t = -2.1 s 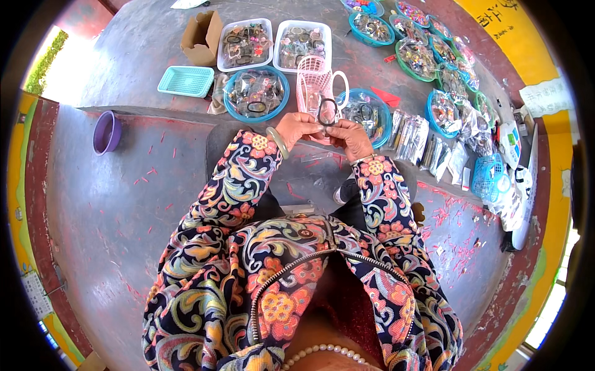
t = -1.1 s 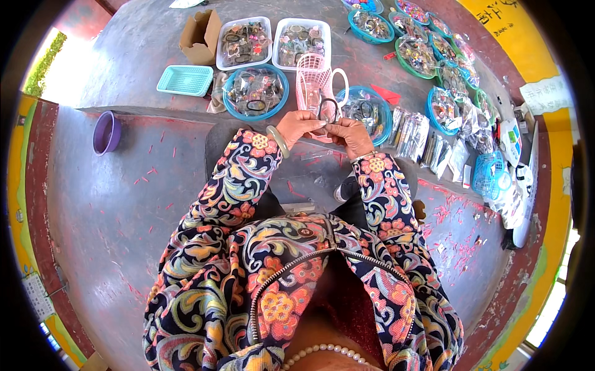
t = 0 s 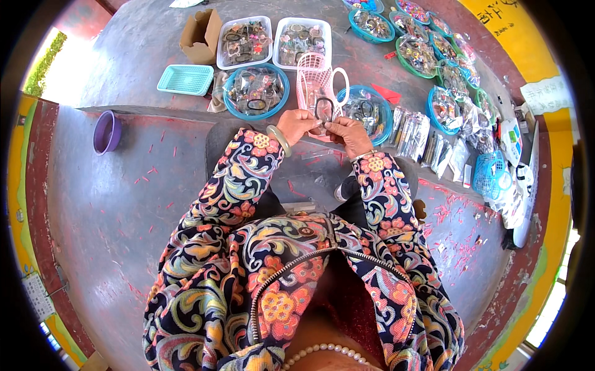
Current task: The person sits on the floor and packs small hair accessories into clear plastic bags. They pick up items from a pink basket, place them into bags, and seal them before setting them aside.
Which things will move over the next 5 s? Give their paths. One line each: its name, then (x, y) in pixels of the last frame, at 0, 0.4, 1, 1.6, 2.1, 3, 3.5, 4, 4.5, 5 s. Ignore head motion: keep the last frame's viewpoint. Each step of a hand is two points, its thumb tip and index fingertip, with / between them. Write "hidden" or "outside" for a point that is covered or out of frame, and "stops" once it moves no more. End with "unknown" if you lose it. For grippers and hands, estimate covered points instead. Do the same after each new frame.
left hand: (320, 119)/(318, 125) (320, 114)/(319, 119) (320, 117)/(318, 123) (318, 117)/(316, 121) (312, 111)/(313, 115) (303, 103)/(308, 110) (301, 105)/(306, 110) (298, 106)/(304, 112) (304, 108)/(308, 113) (307, 109)/(312, 115)
right hand: (328, 124)/(330, 129) (329, 124)/(330, 128) (339, 115)/(336, 119) (336, 116)/(334, 120) (334, 116)/(331, 119) (343, 114)/(339, 122) (397, 108)/(395, 110) (369, 127)/(371, 132) (377, 130)/(380, 134) (387, 116)/(388, 121)

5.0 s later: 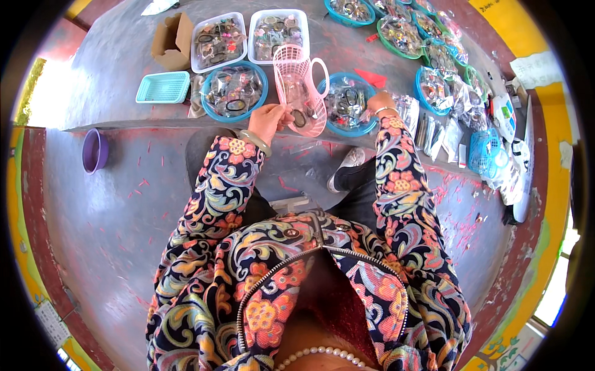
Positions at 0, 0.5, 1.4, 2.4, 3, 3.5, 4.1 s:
bagged hair tie with multicolored beads: (368, 113) (299, 115) (300, 117) (294, 113) (297, 118) stops
left hand: (281, 105)/(288, 111) (287, 103)/(298, 113) (294, 114)/(298, 108) (286, 110)/(289, 106) (291, 114)/(292, 112) (291, 115)/(293, 113) (298, 118)/(301, 118)
right hand: (369, 100)/(372, 105) (319, 134)/(310, 121) (311, 113)/(308, 113) (304, 122)/(303, 123) (305, 118)/(303, 119) (303, 119)/(302, 119) (308, 115)/(309, 116)

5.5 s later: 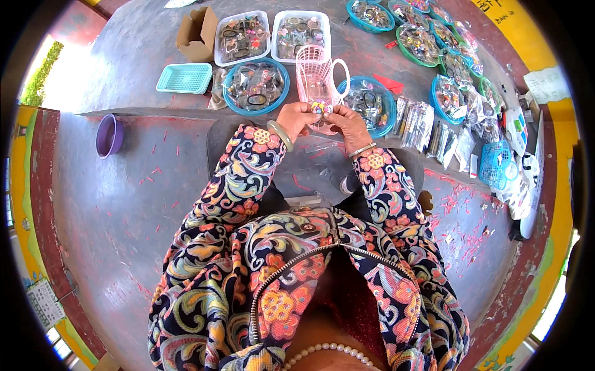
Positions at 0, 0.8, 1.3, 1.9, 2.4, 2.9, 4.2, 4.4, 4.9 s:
bagged hair tie with multicolored beads: (321, 112) (324, 120) (327, 119) (332, 115) (330, 114) (329, 113) (325, 118) (323, 114) (339, 97)
left hand: (318, 116)/(317, 116) (323, 122)/(321, 122) (324, 123)/(323, 122) (320, 121)/(322, 118) (318, 117)/(318, 117) (322, 119)/(321, 117) (322, 118)/(322, 117) (319, 113)/(319, 112) (302, 98)/(304, 98)
right hand: (329, 114)/(328, 116) (330, 113)/(328, 114) (335, 111)/(332, 108) (343, 106)/(342, 104) (336, 108)/(333, 109) (334, 109)/(331, 108) (331, 115)/(328, 117) (329, 114)/(326, 115) (352, 107)/(353, 107)

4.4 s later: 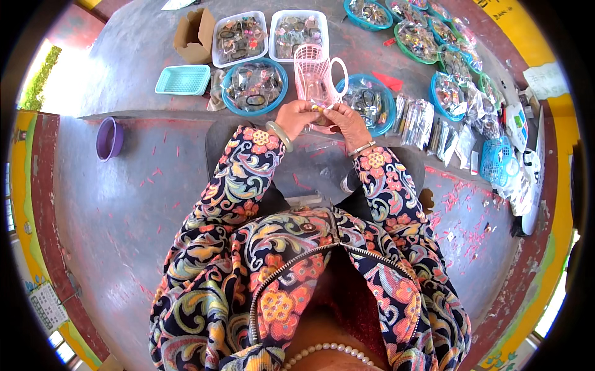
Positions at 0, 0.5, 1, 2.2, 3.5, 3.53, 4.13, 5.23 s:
bagged hair tie with multicolored beads: (322, 114) (337, 96) (323, 102) (314, 94) stops
bagged hair tie with red ornament: hidden hidden hidden (360, 121) (339, 108) (338, 109) (321, 121) (322, 116)
left hand: (318, 113)/(318, 112) (301, 98)/(302, 98) (301, 101)/(304, 100) (300, 103)/(304, 105) (317, 106)/(320, 109) (320, 107)/(323, 110) (326, 134)/(323, 134) (320, 115)/(323, 112)
right hand: (328, 114)/(325, 115) (351, 106)/(352, 106) (345, 99)/(346, 104) (366, 126)/(369, 122) (355, 114)/(352, 117) (349, 119)/(345, 121) (328, 123)/(328, 120) (327, 116)/(325, 118)

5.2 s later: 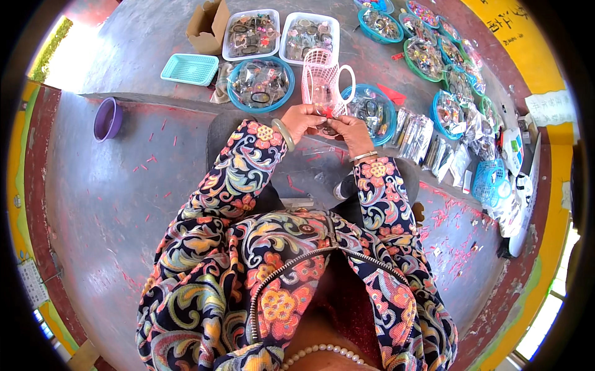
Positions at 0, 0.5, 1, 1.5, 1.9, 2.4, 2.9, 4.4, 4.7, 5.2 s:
left hand: (325, 118)/(328, 115) (325, 123)/(328, 118) (326, 123)/(328, 122) (325, 121)/(327, 119) (326, 119)/(328, 119) (326, 123)/(325, 123) (325, 126)/(323, 127) (329, 126)/(330, 128) (326, 124)/(326, 124) (318, 104)/(320, 103)
right hand: (331, 120)/(328, 121) (337, 115)/(333, 117) (338, 113)/(335, 116) (334, 118)/(333, 119) (334, 118)/(335, 120) (332, 120)/(332, 120) (333, 116)/(331, 117) (337, 114)/(335, 112) (341, 110)/(335, 112) (326, 122)/(325, 125)

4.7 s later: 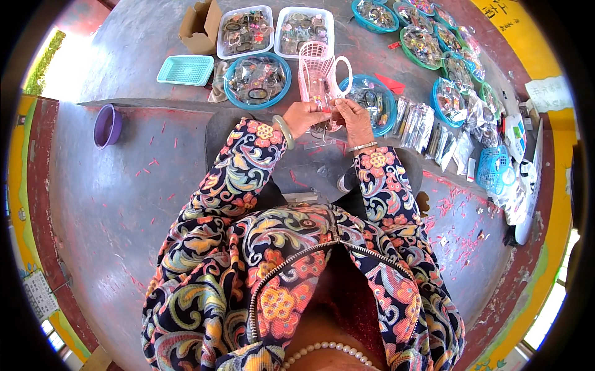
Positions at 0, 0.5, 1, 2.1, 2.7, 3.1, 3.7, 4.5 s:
bagged dark hair tie with pale ornament: hidden hidden hidden hidden hidden hidden (371, 95) (328, 112)
left hand: (326, 117)/(325, 117) (315, 98)/(318, 97) (309, 93)/(315, 98) (301, 96)/(306, 99) (295, 93)/(302, 97) (295, 93)/(301, 99) (301, 96)/(306, 102) (326, 113)/(333, 105)
right hand: (340, 102)/(333, 105) (325, 115)/(324, 118) (339, 107)/(336, 110) (337, 113)/(337, 116) (436, 91)/(431, 90) (358, 113)/(354, 110) (375, 87)/(375, 92) (352, 110)/(348, 107)

